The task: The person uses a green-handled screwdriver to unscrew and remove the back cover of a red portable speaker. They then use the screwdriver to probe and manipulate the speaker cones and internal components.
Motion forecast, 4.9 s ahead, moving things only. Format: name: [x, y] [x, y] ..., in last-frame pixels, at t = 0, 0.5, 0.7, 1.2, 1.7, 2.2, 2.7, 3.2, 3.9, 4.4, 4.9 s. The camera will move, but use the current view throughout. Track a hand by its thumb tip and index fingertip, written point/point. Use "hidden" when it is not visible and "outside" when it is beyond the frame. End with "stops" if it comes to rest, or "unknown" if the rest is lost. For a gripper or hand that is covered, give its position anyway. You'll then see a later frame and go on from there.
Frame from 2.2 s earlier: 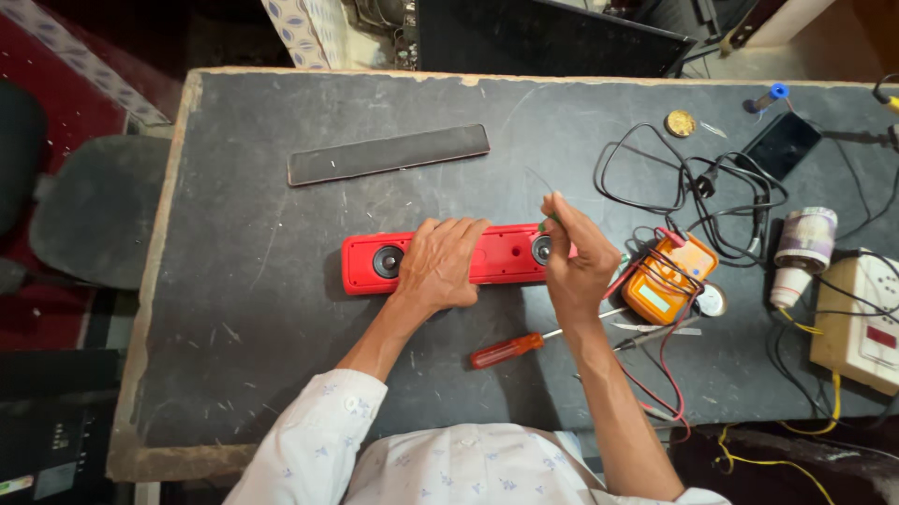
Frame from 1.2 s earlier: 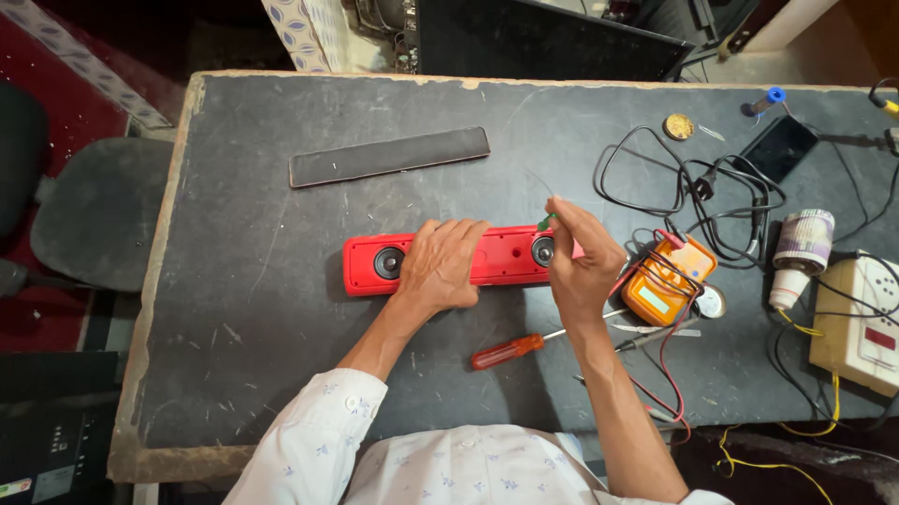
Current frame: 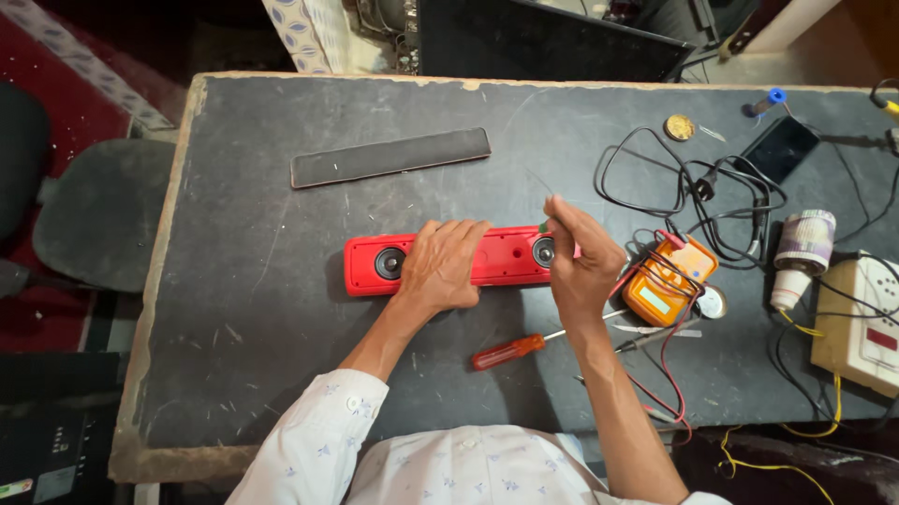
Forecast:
green-handled screwdriver: [545, 226] [551, 221] [548, 223] [558, 221] [549, 219] [586, 222] [606, 224] stops
right hand: [552, 220]/[554, 197] [536, 226]/[553, 195] [554, 222]/[563, 191] [544, 221]/[557, 195] [536, 226]/[556, 194] [593, 222]/[609, 190] [613, 218]/[630, 190] [593, 218]/[609, 199] [591, 216]/[610, 197] [598, 220]/[610, 196] [589, 217]/[605, 197]

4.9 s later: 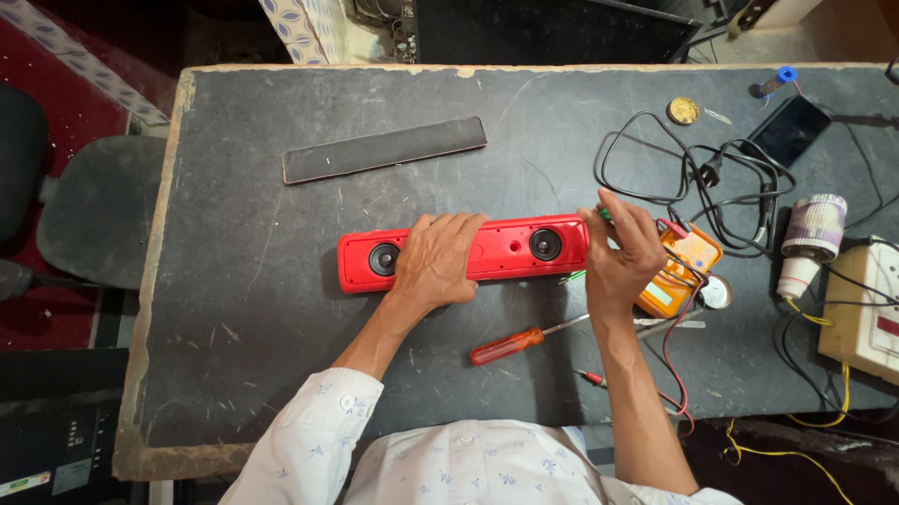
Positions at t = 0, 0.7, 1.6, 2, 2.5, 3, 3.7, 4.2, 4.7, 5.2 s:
right hand: [586, 210]/[603, 189] [598, 209]/[608, 179] [587, 210]/[604, 190] [594, 202]/[608, 180] [600, 204]/[613, 179] [599, 202]/[609, 182] [604, 204]/[618, 173] [592, 207]/[608, 189] [599, 206]/[614, 178] [598, 205]/[613, 179]

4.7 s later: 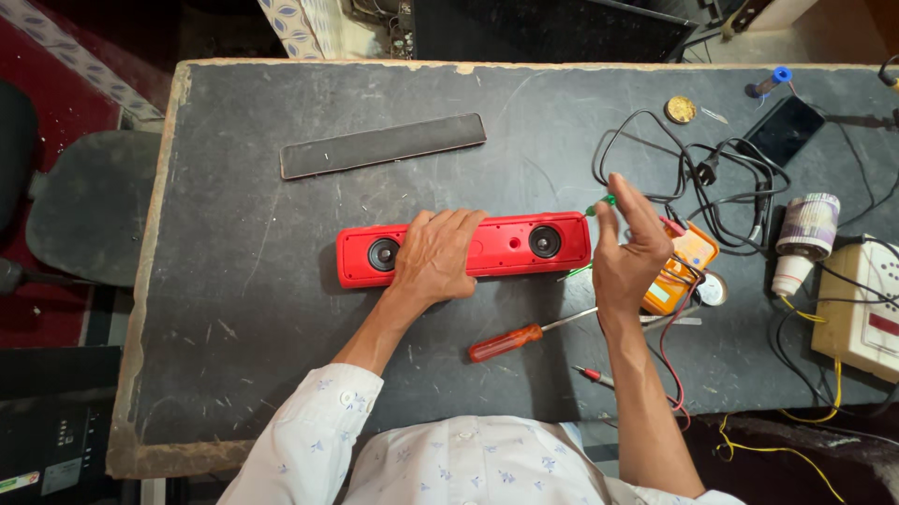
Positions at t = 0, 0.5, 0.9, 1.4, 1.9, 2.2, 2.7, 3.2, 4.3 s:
green-handled screwdriver: [596, 209] [598, 210] [599, 211] [625, 228] [613, 253] stops
right hand: [601, 204]/[617, 176] [600, 203]/[616, 177] [607, 207]/[625, 172] [641, 232]/[661, 197] [622, 251]/[638, 223] [622, 253]/[635, 229] [615, 253]/[629, 232] [599, 251]/[623, 241] [606, 244]/[622, 230]

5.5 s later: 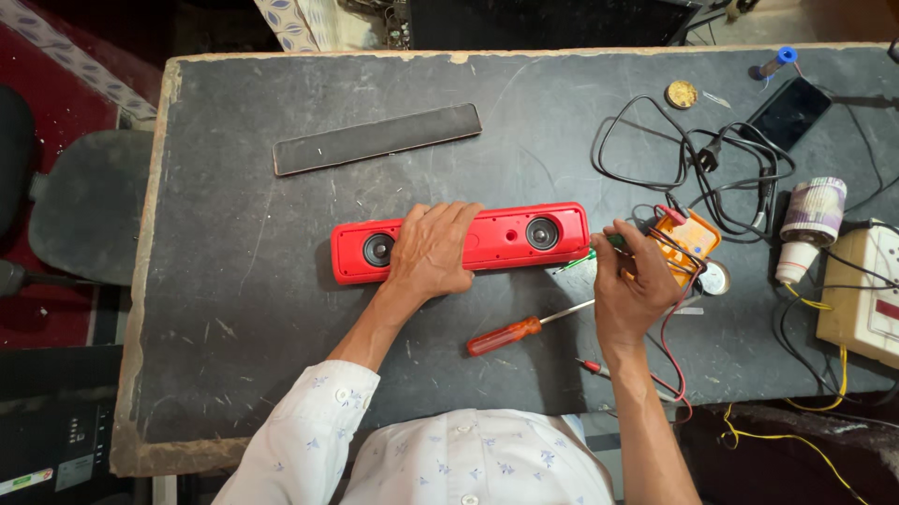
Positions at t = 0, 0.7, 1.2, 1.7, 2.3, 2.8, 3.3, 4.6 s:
green-handled screwdriver: [607, 243] [606, 243] [602, 242] [635, 254] [621, 244] [610, 247] [599, 244] [599, 235]
right hand: [597, 236]/[615, 225] [598, 237]/[613, 224] [603, 237]/[617, 214] [640, 252]/[666, 228] [621, 251]/[643, 231] [608, 244]/[623, 222] [603, 245]/[611, 219] [590, 230]/[601, 199]

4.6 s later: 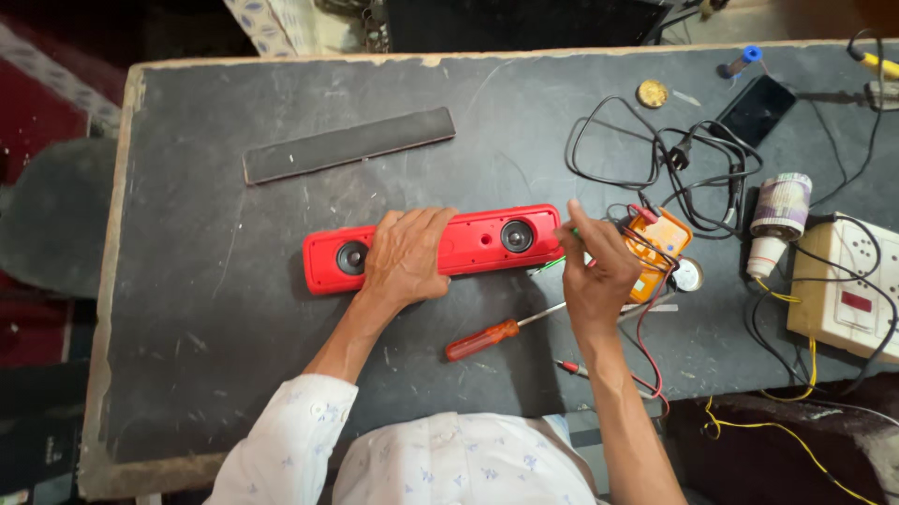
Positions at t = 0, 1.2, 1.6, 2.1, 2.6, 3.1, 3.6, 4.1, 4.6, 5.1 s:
right hand: [562, 231]/[572, 200] [571, 233]/[580, 208] [572, 235]/[577, 212] [571, 233]/[576, 210] [563, 236]/[574, 215] [552, 239]/[568, 210] [558, 238]/[570, 213] [567, 235]/[578, 207] [564, 241]/[580, 218] [580, 240]/[591, 215]

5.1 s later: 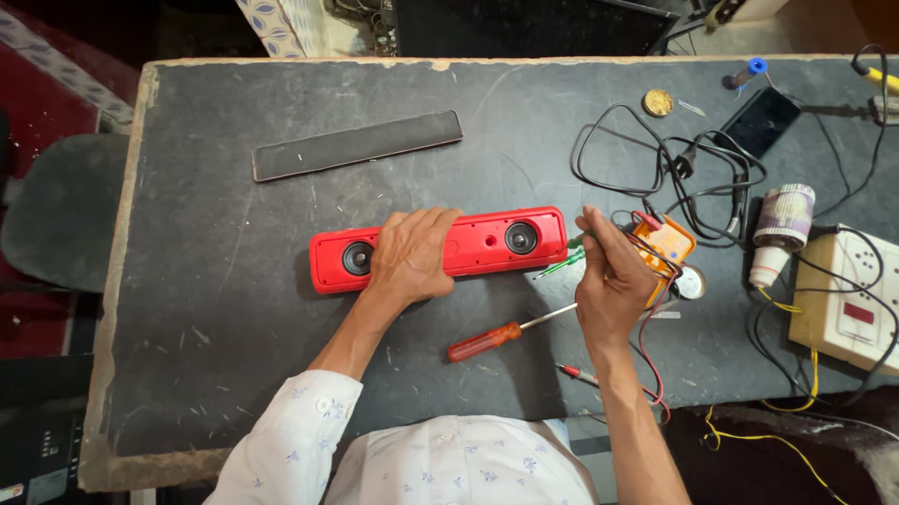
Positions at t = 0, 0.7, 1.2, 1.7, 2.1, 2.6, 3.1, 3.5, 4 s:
left hand: [440, 263]/[457, 214] [439, 263]/[454, 214] [438, 266]/[454, 214] [438, 265]/[454, 214] [436, 266]/[453, 215] [435, 268]/[452, 214] [436, 264]/[452, 211] [427, 297]/[441, 208] [353, 301]/[322, 225]
right hand: [585, 243]/[596, 218] [568, 239]/[587, 219] [584, 237]/[593, 211] [571, 240]/[585, 226] [581, 242]/[597, 212] [567, 239]/[583, 218] [592, 244]/[601, 214] [580, 213]/[565, 196] [543, 284]/[536, 206]

